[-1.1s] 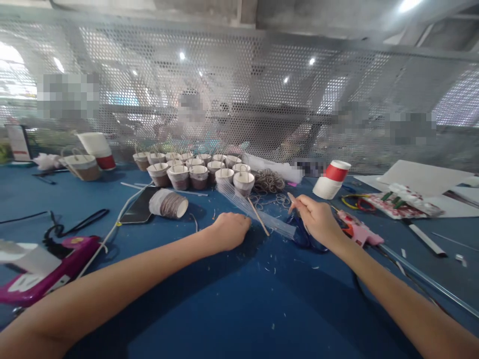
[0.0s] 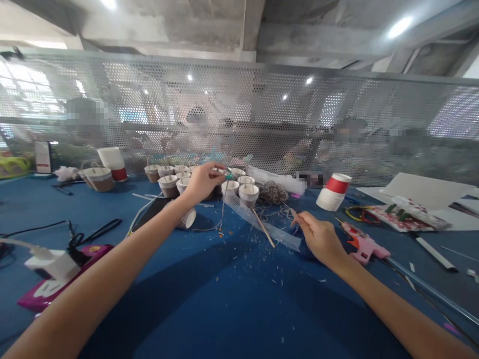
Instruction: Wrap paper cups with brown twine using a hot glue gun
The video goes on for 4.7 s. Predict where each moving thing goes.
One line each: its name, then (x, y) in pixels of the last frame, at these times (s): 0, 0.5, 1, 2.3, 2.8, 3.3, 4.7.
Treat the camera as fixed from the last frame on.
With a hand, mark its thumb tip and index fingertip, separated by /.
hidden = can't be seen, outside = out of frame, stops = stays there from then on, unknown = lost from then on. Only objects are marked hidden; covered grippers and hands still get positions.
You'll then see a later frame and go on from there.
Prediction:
brown twine strand: (223, 207) (232, 215) (240, 220) (233, 215) (251, 232) (255, 228) (266, 200)
left hand: (226, 177)/(225, 171) (245, 195)/(243, 178) (248, 202)/(251, 178) (242, 203)/(246, 177) (241, 201)/(244, 176) (245, 204)/(246, 183) (247, 205)/(253, 188)

